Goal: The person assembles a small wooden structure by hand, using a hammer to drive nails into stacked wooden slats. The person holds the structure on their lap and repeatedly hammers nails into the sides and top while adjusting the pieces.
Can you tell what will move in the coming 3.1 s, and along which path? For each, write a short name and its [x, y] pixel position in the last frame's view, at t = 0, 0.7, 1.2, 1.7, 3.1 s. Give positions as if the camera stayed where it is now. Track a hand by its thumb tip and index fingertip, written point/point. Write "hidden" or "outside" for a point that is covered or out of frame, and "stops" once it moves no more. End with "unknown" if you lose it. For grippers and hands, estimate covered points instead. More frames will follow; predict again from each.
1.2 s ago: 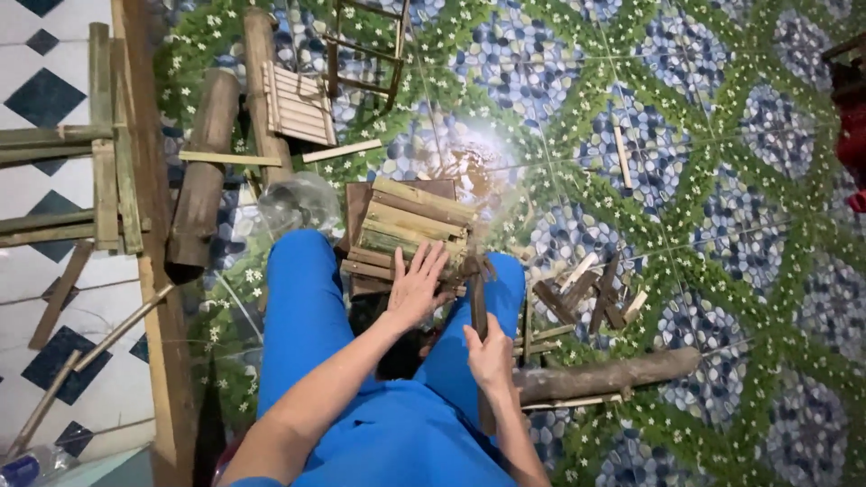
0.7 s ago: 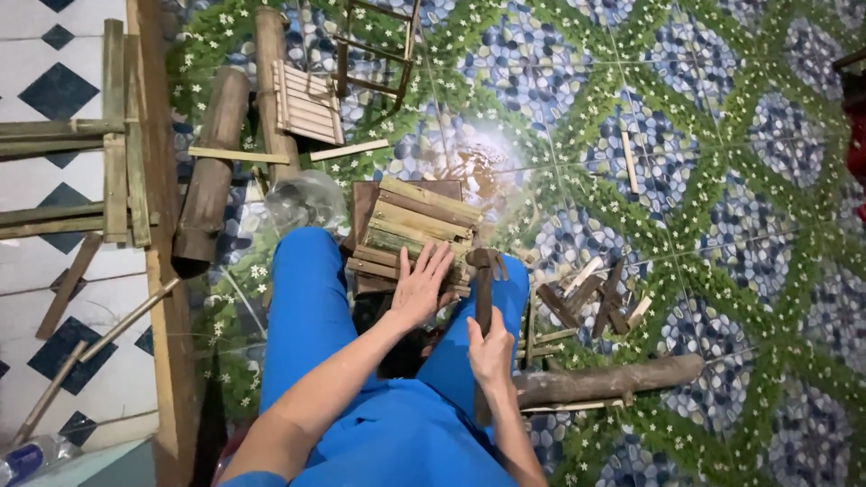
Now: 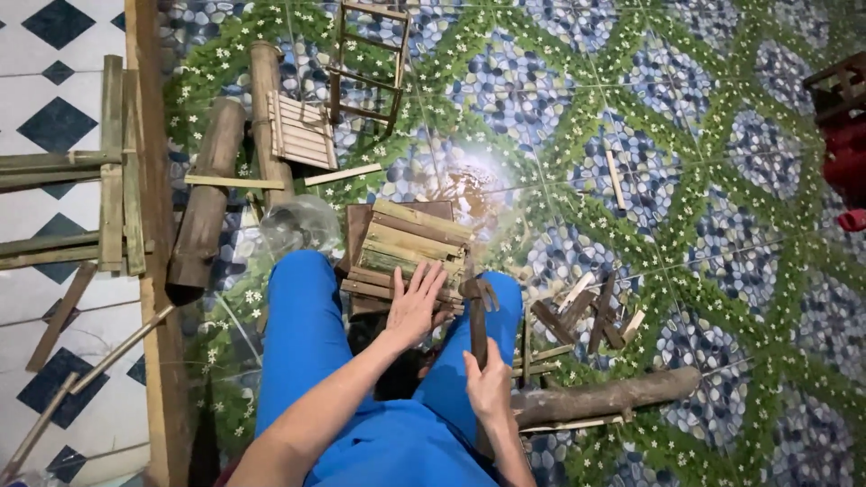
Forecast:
left hand: [452, 307]/[447, 271] [450, 304]/[448, 271] [445, 307]/[450, 302] [446, 308]/[448, 291] [447, 302]/[451, 275]
right hand: [467, 351]/[479, 335] [467, 356]/[475, 341] [465, 355]/[469, 349] [471, 362]/[477, 353] [468, 357]/[477, 342]

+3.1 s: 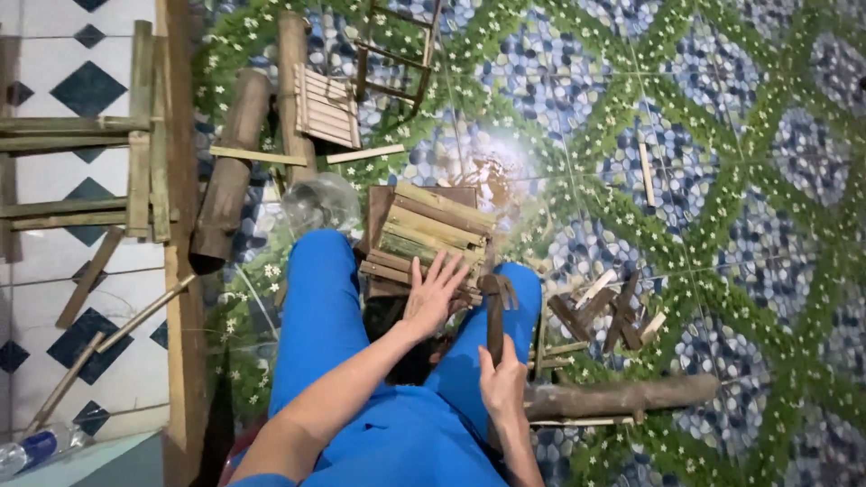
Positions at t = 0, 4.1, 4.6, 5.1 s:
left hand: [464, 292]/[469, 265] [464, 300]/[465, 266] [435, 280]/[449, 258] [461, 293]/[467, 266]

